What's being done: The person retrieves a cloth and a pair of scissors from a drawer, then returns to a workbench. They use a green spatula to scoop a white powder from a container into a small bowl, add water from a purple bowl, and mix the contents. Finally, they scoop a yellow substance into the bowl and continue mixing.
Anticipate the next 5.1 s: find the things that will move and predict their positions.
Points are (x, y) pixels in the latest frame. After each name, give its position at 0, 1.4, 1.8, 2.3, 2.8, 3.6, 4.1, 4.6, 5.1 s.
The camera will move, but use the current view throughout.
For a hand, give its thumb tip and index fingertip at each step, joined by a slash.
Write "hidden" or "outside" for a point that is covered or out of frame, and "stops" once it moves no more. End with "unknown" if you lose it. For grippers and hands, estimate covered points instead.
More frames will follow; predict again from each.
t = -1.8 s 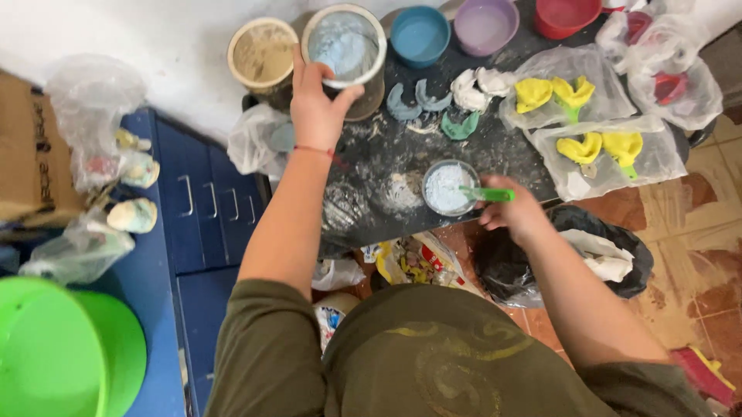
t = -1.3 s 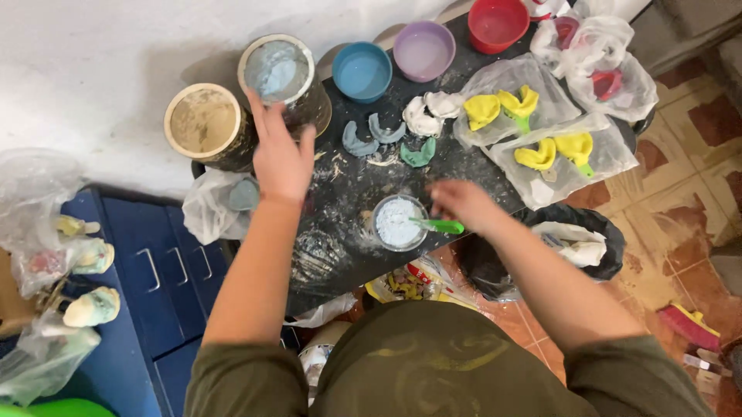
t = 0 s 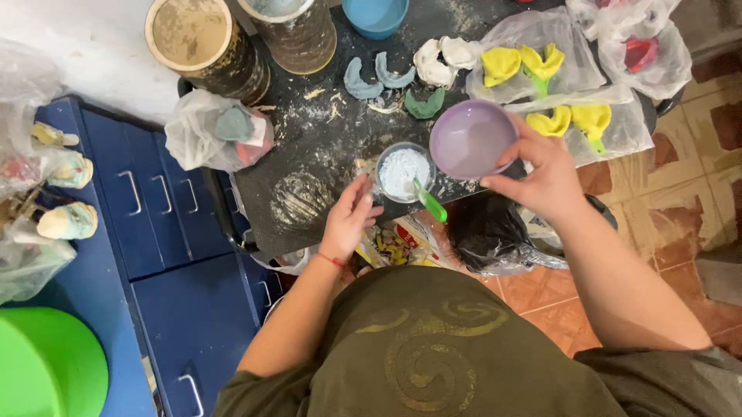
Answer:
green spatula: (429, 200) (429, 200) (429, 200) (429, 200) (429, 200) (440, 180) (425, 170) (425, 161) (423, 158)
purple bowl: (473, 139) (456, 147) (459, 126) outside (452, 11) stops
left hand: (368, 196)/(362, 174) (380, 259)/(373, 229) (378, 257)/(369, 228) (341, 263)/(339, 243) (356, 238)/(353, 216) (413, 211)/(388, 148) stops
right hand: (485, 181)/(501, 165) (472, 186)/(487, 175) (477, 163)/(490, 150) (452, 25)/(470, 20) (465, 111)/(458, 79) (426, 191)/(421, 181) (411, 182)/(404, 174) (412, 176)/(407, 169) (410, 175)/(405, 166)

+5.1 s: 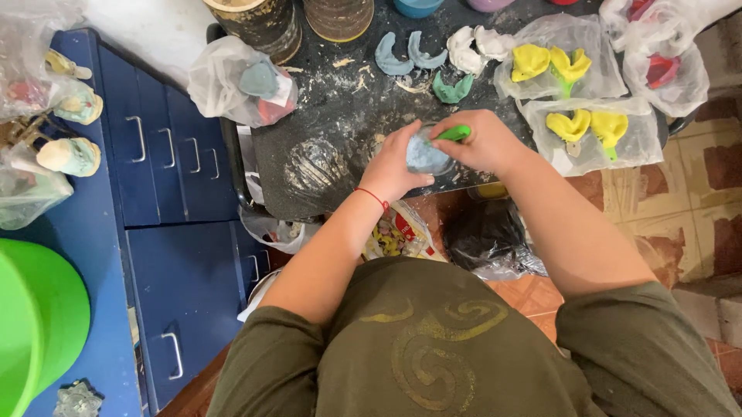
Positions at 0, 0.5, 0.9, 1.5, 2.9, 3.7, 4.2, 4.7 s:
green spatula: (450, 134) (448, 137) (438, 152) (443, 138) (439, 141) (445, 154) (454, 163) (454, 163)
purple bowl: (490, 3) (490, 3) (490, 3) (490, 3) (490, 3) (490, 3) (490, 3) outside
left hand: (435, 181)/(418, 123) (434, 181)/(418, 123) (433, 181)/(418, 125) (434, 183)/(419, 127) (432, 183)/(417, 123) (431, 175)/(417, 122) (430, 187)/(419, 115) (371, 242)/(344, 198)
right hand: (436, 148)/(433, 139) (436, 147)/(433, 140) (425, 161)/(422, 155) (430, 147)/(426, 141) (421, 148)/(418, 145) (429, 167)/(429, 157) (489, 111)/(458, 97) (491, 13)/(497, 8)

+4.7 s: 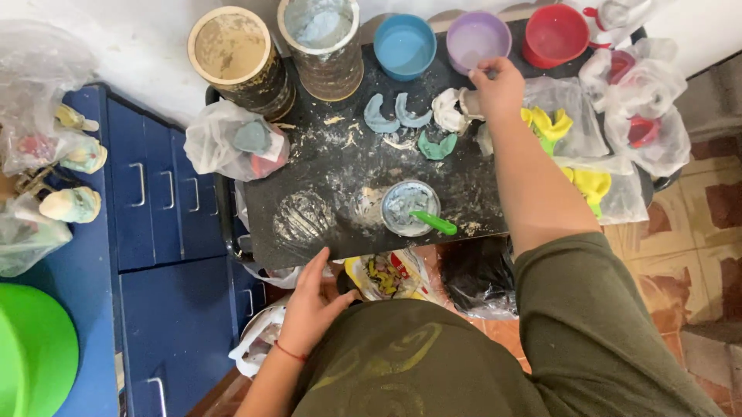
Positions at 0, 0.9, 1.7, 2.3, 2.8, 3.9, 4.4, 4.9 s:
green spatula: (432, 221) (432, 221) (432, 221) (432, 221) (432, 221) (432, 221) (434, 209) (420, 206)
purple bowl: (478, 41) (470, 178) (459, 179) (459, 177) (467, 167) (473, 51) stops
left hand: (352, 296)/(327, 250) (395, 312)/(383, 265) (388, 315)/(377, 270) (388, 319)/(376, 272) (388, 315)/(375, 269) (368, 258)/(357, 219) (417, 244)/(398, 177) (417, 246)/(395, 181)
right hand: (473, 73)/(479, 68) (480, 213)/(492, 197) (473, 217)/(483, 204) (473, 217)/(484, 205) (481, 209)/(492, 199) (479, 159)/(473, 123) (424, 213)/(418, 204) (403, 216)/(396, 212)

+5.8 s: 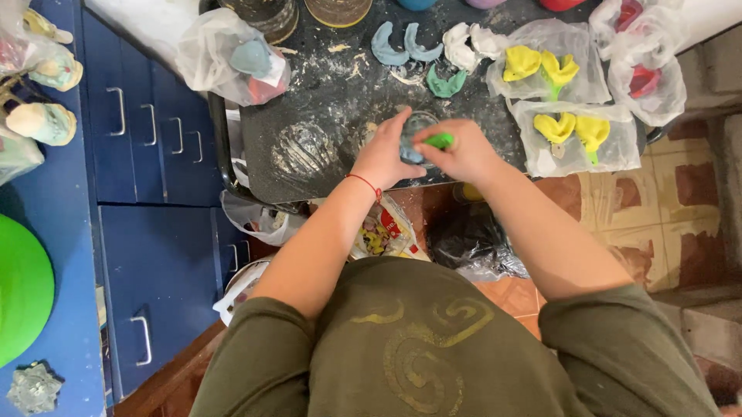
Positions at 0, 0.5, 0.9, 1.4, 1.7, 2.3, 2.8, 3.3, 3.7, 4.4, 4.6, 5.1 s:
small clear mixing bowl: (417, 139) (417, 138) (418, 136) (405, 128) (410, 149) (407, 123) (425, 120) (434, 123) (435, 128) (443, 136) (447, 141) (449, 142)
green spatula: (436, 141) (433, 133) (433, 142) (454, 114) (444, 106) (423, 91) (454, 93) (442, 106) hidden hidden hidden hidden
left hand: (427, 171)/(410, 109) (427, 168)/(409, 110) (428, 171)/(409, 110) (404, 164)/(388, 96) (370, 106)/(415, 97) (374, 104)/(400, 82) (397, 95)/(408, 80) (400, 98)/(421, 79) (403, 101)/(427, 84) (413, 107)/(440, 93) (421, 110)/(447, 97) (421, 112)/(445, 98)
right hand: (417, 151)/(415, 144) (415, 142)/(414, 134) (413, 149)/(414, 143) (455, 102)/(447, 106) (408, 114)/(400, 115) (462, 77)/(454, 77) (486, 92)/(486, 85) (453, 102)/(470, 107) (472, 108)/(477, 114) (498, 114)/(501, 123) (481, 122)/(482, 130) (481, 151)/(480, 162)

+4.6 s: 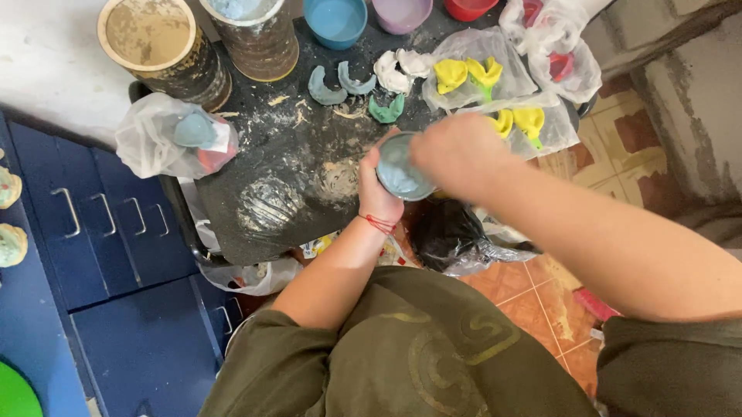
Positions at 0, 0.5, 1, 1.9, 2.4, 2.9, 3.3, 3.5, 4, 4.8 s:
small clear mixing bowl: (406, 167) (408, 168) (410, 171) (412, 171) (411, 171) (419, 179) (407, 173) (412, 177) (416, 179) (408, 172)
left hand: (374, 148)/(395, 129) (375, 149)/(393, 130) (382, 149)/(400, 132) (380, 149)/(401, 132) (378, 150)/(399, 135) (389, 156)/(411, 140) (373, 151)/(392, 136) (381, 152)/(404, 136) (386, 153)/(409, 142) (379, 146)/(401, 134)
right hand: (431, 149)/(434, 155) (438, 175)/(440, 186) (459, 174)/(460, 185) (448, 177)/(450, 188) (460, 169)/(465, 183) (455, 159)/(471, 160) (444, 189)/(450, 196) (455, 162)/(471, 166) (441, 151)/(454, 162) (432, 161)/(440, 171)

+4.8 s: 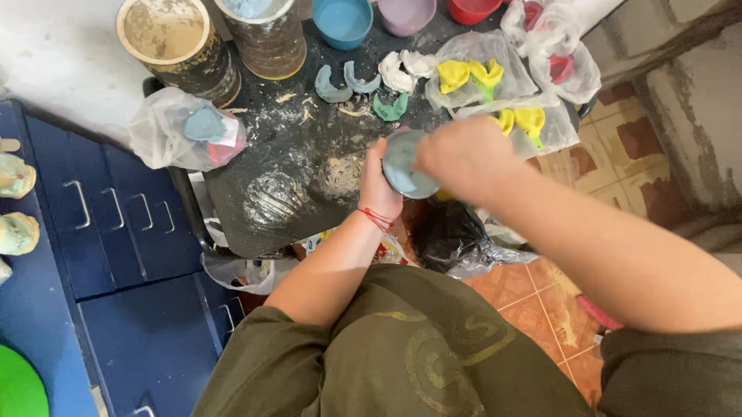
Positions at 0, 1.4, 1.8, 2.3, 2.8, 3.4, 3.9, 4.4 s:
small clear mixing bowl: (410, 164) (414, 160) (412, 158) (408, 161) (411, 167) (395, 162) stops
green spatula: hidden hidden (441, 151) (476, 176) (445, 193) (454, 172) (474, 147) (564, 159)
yellow dental impression: (452, 75) (452, 75) (452, 75) (452, 75) (452, 75) (452, 75) (452, 75) (466, 68)
left hand: (382, 138)/(404, 127) (391, 130)/(406, 127) (383, 129)/(403, 126) (376, 130)/(401, 125) (383, 137)/(396, 130) (374, 157)/(382, 145) (390, 167)/(359, 121) (469, 89)/(476, 48)
right hand: (433, 152)/(441, 161) (440, 148)/(444, 158) (460, 154)/(476, 160) (505, 182)/(486, 172) (467, 198)/(464, 203) (458, 181)/(436, 182) (470, 160)/(454, 150) (553, 174)/(534, 174)

